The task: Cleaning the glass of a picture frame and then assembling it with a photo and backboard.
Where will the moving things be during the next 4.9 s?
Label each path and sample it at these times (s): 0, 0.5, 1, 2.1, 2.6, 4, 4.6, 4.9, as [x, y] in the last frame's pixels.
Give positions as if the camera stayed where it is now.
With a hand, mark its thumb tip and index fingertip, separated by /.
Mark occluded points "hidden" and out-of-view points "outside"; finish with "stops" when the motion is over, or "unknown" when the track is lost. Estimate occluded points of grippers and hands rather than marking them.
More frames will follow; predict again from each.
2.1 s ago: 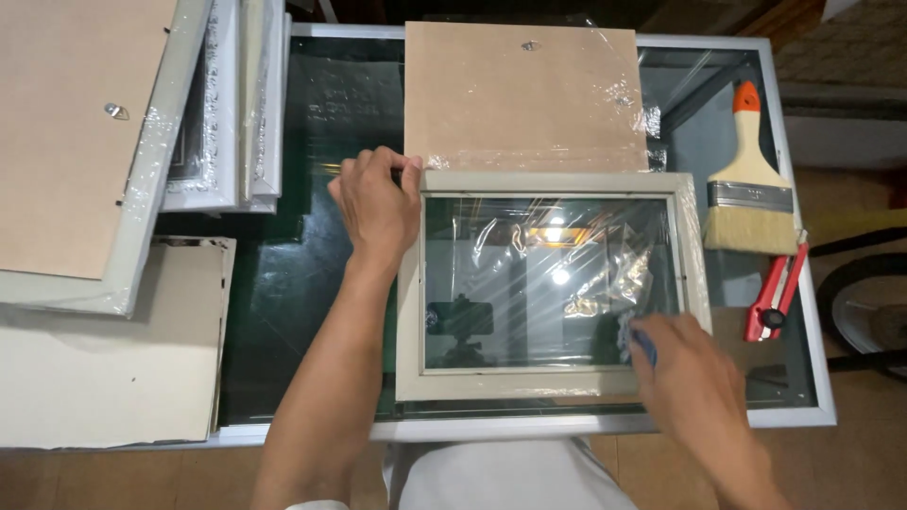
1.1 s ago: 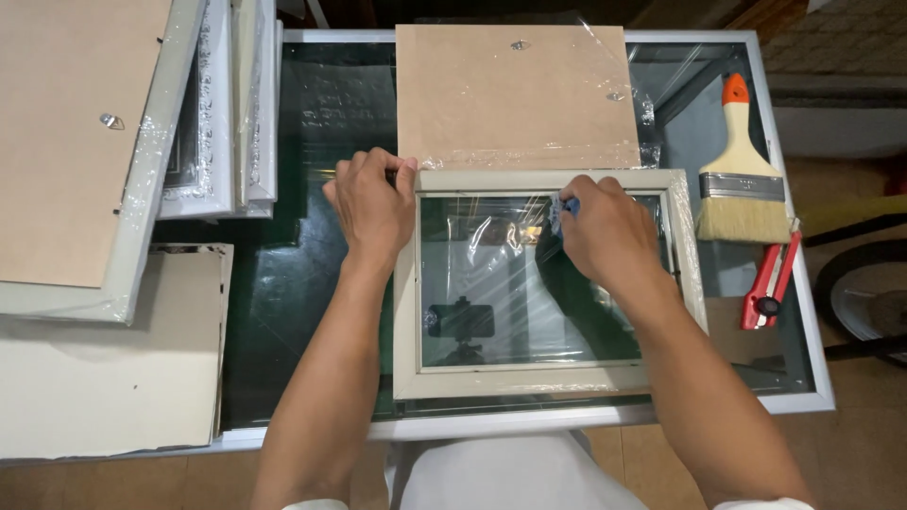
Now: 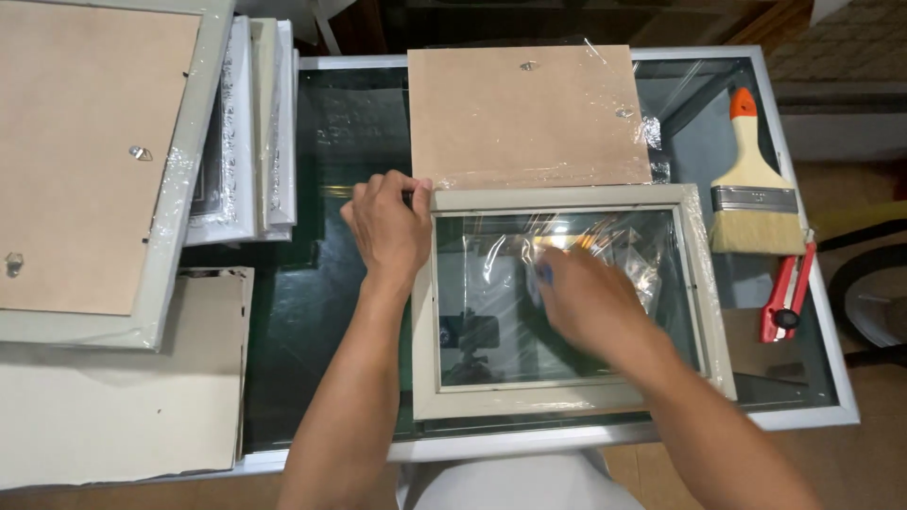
small blue cloth: [541, 276] [542, 347] [516, 312] [444, 230] [625, 330] [644, 347] [623, 338] [590, 222]
right hand: [548, 286]/[542, 273] [549, 355]/[545, 336] [522, 318]/[518, 307] [451, 241]/[446, 228] [624, 335]/[621, 320] [644, 354]/[640, 335] [627, 345]/[626, 329] [601, 227]/[598, 216]

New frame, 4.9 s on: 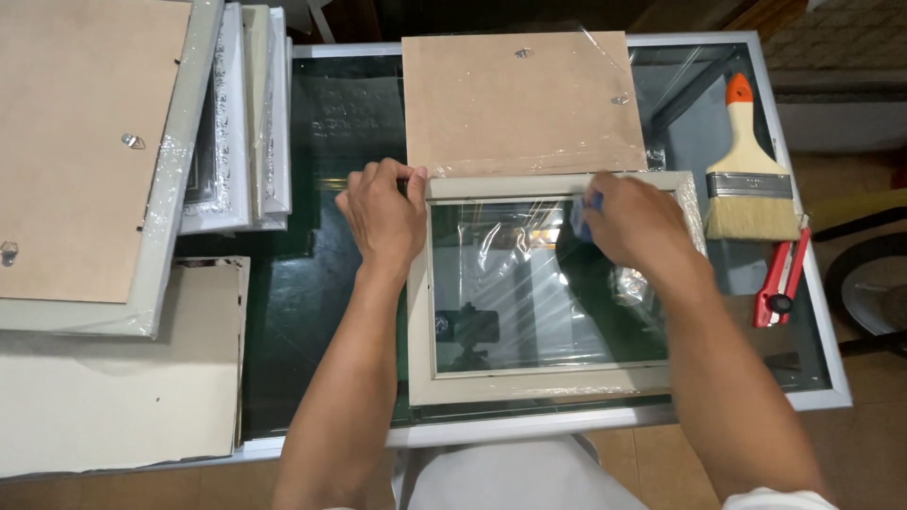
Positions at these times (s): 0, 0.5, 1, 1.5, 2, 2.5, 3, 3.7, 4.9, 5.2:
small blue cloth: [585, 213] [586, 259] [574, 324] [558, 322] [533, 267] [500, 221] [485, 230] hidden [559, 235] [612, 235]
right hand: [596, 217]/[594, 207] [596, 264]/[592, 261] [577, 330]/[574, 313] [561, 327]/[560, 314] [534, 270]/[538, 262] [508, 223]/[508, 215] [491, 230]/[493, 223] [442, 212]/[435, 206] [572, 234]/[563, 227] [624, 242]/[626, 225]

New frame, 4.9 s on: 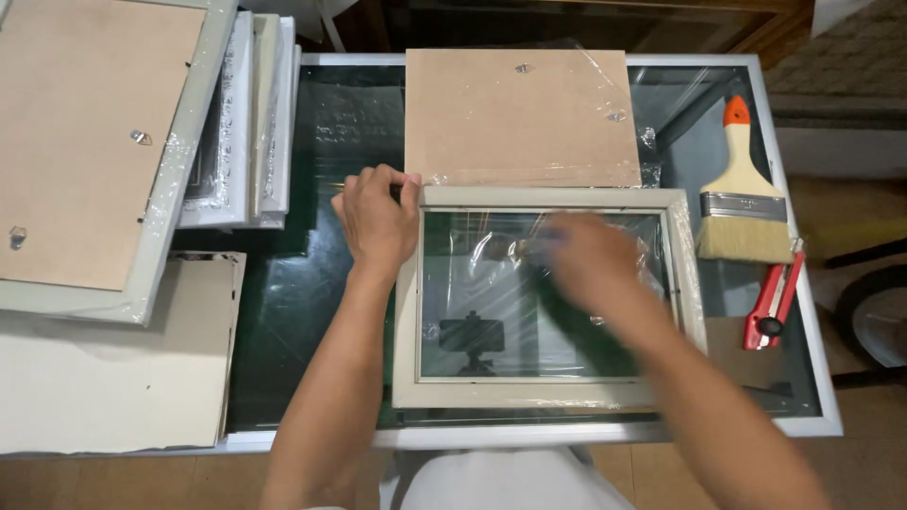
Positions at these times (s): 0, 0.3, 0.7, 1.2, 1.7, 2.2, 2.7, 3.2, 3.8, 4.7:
small blue cloth: [544, 244] [599, 246] [497, 261] [476, 304] [656, 329] [644, 277] [638, 234] [640, 308] [434, 240] [572, 260]
right hand: [557, 243]/[549, 236] [611, 254]/[614, 237] [510, 268]/[503, 251] [487, 311]/[482, 296] [664, 332]/[656, 317] [651, 273]/[656, 273] [656, 232]/[663, 228] [648, 297]/[652, 309] [450, 242]/[440, 228] [583, 266]/[583, 250]

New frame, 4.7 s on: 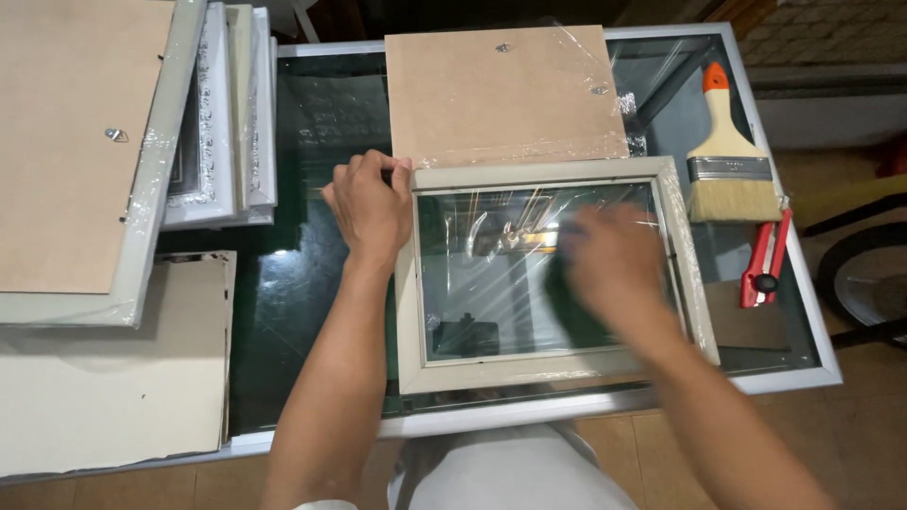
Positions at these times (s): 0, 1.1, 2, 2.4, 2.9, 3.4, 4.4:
small blue cloth: [567, 238] [526, 288] [639, 206] [640, 304] [513, 308] [468, 301] [461, 266]
right hand: [578, 243]/[577, 228] [525, 300]/[522, 279] [648, 204]/[644, 198] [647, 308]/[640, 290] [528, 309]/[512, 303] [479, 301]/[467, 287] [471, 254]/[463, 251]

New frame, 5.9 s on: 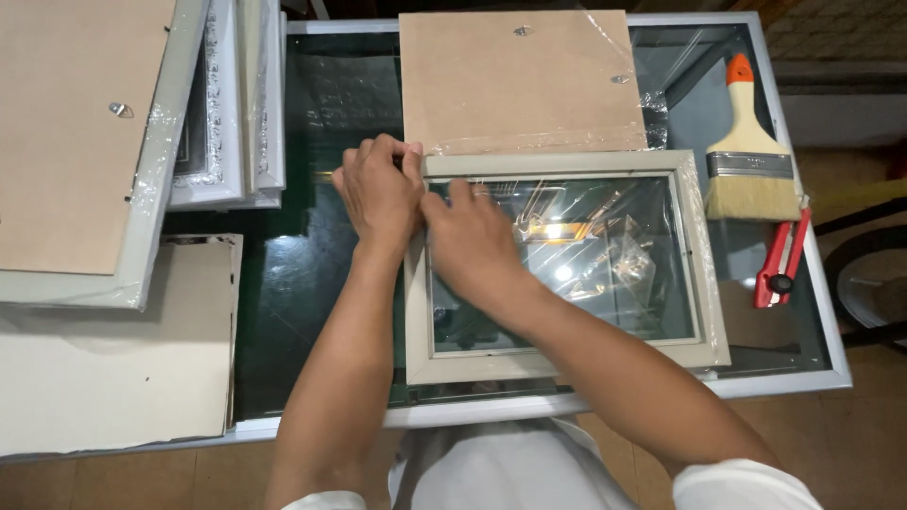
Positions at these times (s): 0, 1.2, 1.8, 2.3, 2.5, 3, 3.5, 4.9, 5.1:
small blue cloth: hidden [445, 327] [519, 203] [660, 204] [670, 278] [590, 312] [539, 314] [545, 259] [575, 253]
right hand: [449, 226]/[433, 209] [462, 353]/[451, 339] [543, 201]/[527, 192] [675, 199]/[669, 196] [685, 277]/[672, 266] [613, 327]/[585, 320] [547, 300]/[525, 290] [553, 242]/[564, 233] [441, 275]/[449, 266]

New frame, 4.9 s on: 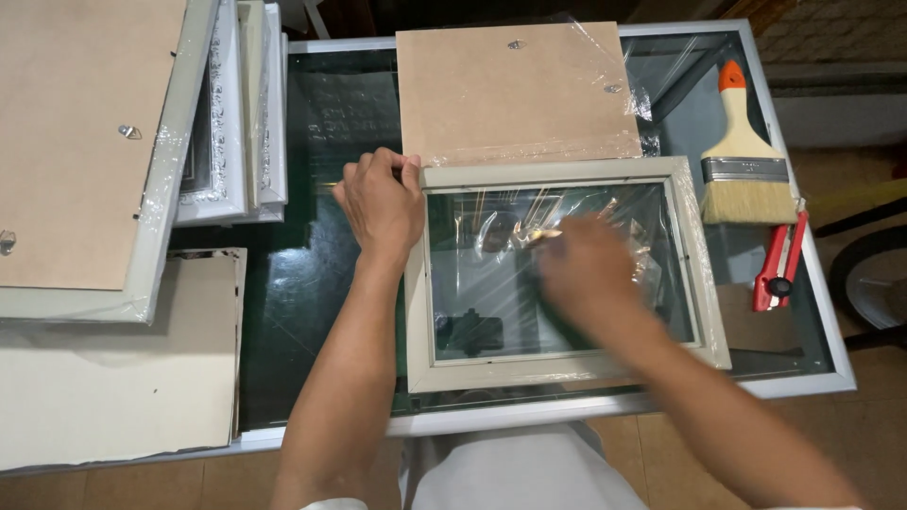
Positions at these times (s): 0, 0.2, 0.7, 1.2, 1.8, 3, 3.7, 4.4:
small blue cloth: [543, 265] [572, 259] [648, 242] [466, 241] hidden [513, 266] [615, 249] [728, 231]
right hand: [550, 248]/[561, 239] [440, 283]/[447, 274] [661, 235]/[668, 220] [470, 241]/[475, 226] [490, 231]/[485, 212] [514, 253]/[517, 247] [438, 207]/[434, 194] [729, 223]/[734, 199]

